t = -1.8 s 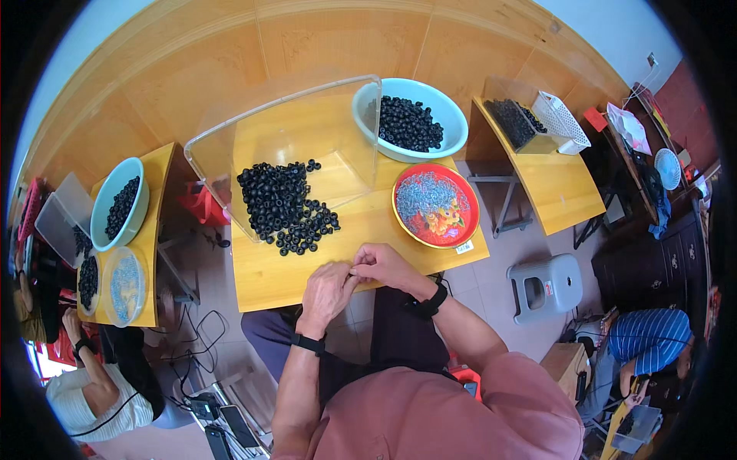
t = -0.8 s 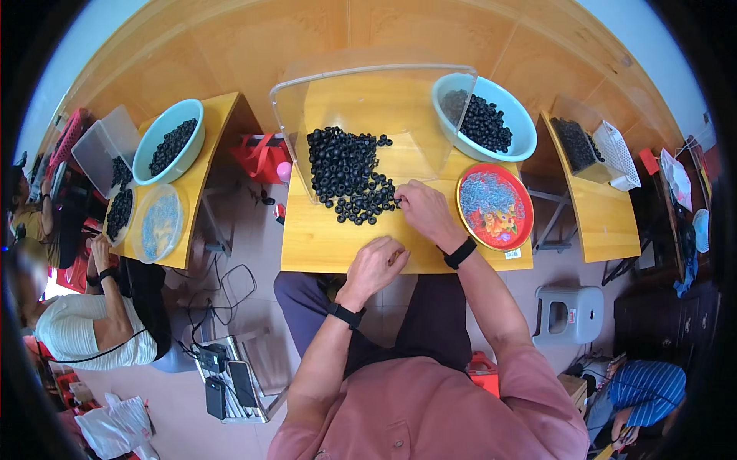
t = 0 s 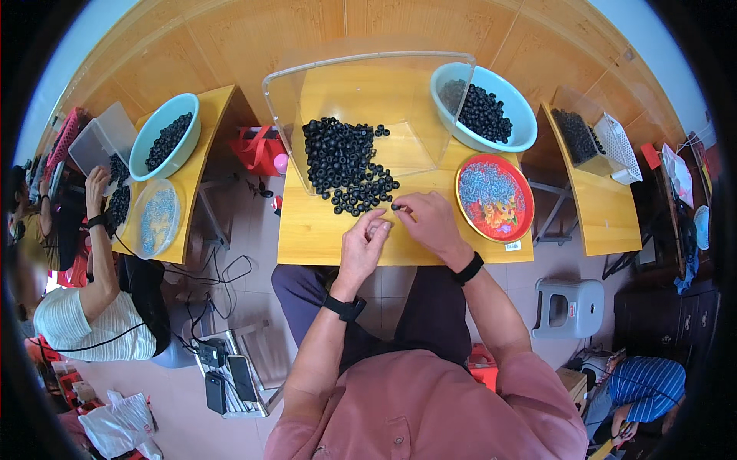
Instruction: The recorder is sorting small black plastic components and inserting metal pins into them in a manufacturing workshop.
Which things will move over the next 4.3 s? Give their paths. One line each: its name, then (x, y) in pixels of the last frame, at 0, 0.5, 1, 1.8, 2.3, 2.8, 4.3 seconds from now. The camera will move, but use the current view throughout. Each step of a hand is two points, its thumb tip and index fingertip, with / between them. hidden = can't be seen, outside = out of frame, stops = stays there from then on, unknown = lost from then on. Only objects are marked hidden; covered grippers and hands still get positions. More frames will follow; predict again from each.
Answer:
small black plastic wheel: (395, 207) (393, 229) (392, 231) (393, 233) (393, 232) (396, 232) (397, 236)
left hand: (387, 224)/(385, 213) (392, 234)/(389, 227) (392, 235)/(390, 228) (393, 237)/(390, 230) (393, 237)/(390, 230) (397, 236)/(393, 230) (399, 242)/(395, 232)
right hand: (400, 212)/(399, 205) (401, 226)/(400, 215) (466, 209)/(464, 204) (492, 217)/(491, 215) (477, 213)/(474, 211) (428, 227)/(427, 222) (403, 232)/(404, 234)

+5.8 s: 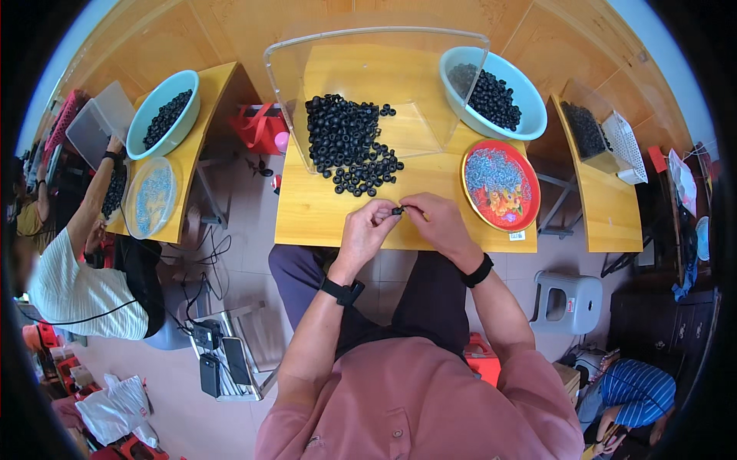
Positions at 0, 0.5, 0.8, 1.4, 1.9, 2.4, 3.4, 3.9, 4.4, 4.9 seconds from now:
left hand: (397, 216)/(393, 209) (398, 219)/(393, 212) (399, 218)/(394, 211) (399, 219)/(393, 212) (399, 217)/(393, 214) (400, 215)/(394, 206) (409, 234)/(399, 228) (408, 236)/(399, 228) (409, 234)/(395, 237) (393, 214)/(389, 208)
right hand: (409, 210)/(405, 201) (407, 210)/(402, 205) (412, 206)/(409, 199) (408, 213)/(406, 208) (405, 206)/(404, 205) (406, 211)/(406, 202) (398, 225)/(407, 226) (490, 153)/(487, 146) (395, 184)/(393, 178) (397, 194)/(397, 189)

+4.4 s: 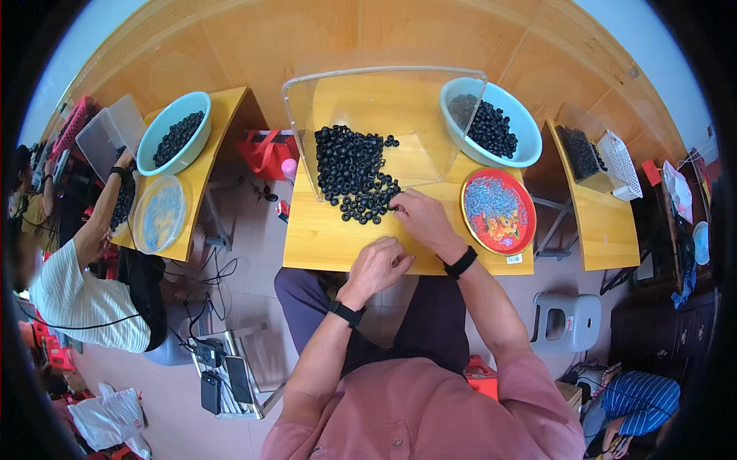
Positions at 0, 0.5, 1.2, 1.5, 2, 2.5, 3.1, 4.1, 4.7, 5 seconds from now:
small black plastic wheel: (394, 207) (399, 217) (391, 232) (391, 235) (393, 237) (392, 237) (396, 239) stops
left hand: (412, 259)/(398, 262) (396, 240)/(393, 234) (391, 237)/(389, 228) (391, 239)/(390, 231) (394, 241)/(392, 234) (393, 241)/(391, 235) (396, 243)/(394, 236) (399, 246)/(396, 238) stops
right hand: (398, 211)/(396, 206) (400, 221)/(400, 216) (403, 235)/(401, 227) (401, 239)/(401, 232) (487, 218)/(484, 216) (487, 217)/(486, 215) (429, 234)/(428, 226) (425, 238)/(428, 234) (411, 244)/(409, 238) (407, 240)/(408, 237)

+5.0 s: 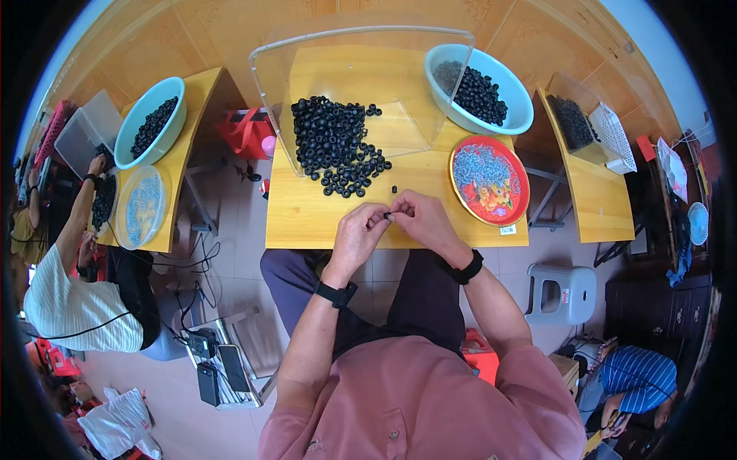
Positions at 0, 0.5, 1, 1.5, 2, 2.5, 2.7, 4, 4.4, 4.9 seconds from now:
small black plastic wheel: (394, 189) (394, 189) (396, 189) (398, 189) (400, 189) (393, 202) (391, 205) (387, 209) (384, 204) (382, 203)
left hand: (388, 222)/(386, 212) (385, 216)/(382, 207) (384, 215)/(382, 207) (385, 216)/(382, 207) (385, 216)/(383, 207) (383, 214)/(382, 205) (384, 214)/(382, 204) (386, 213)/(382, 208) stops
right hand: (394, 213)/(395, 210) (399, 189)/(404, 188) (391, 186)/(395, 178) (399, 194)/(406, 184) (404, 193)/(405, 188) (397, 206)/(395, 198) (398, 207)/(396, 199) (394, 207)/(389, 204) (392, 204)/(387, 201) (389, 200)/(386, 191)

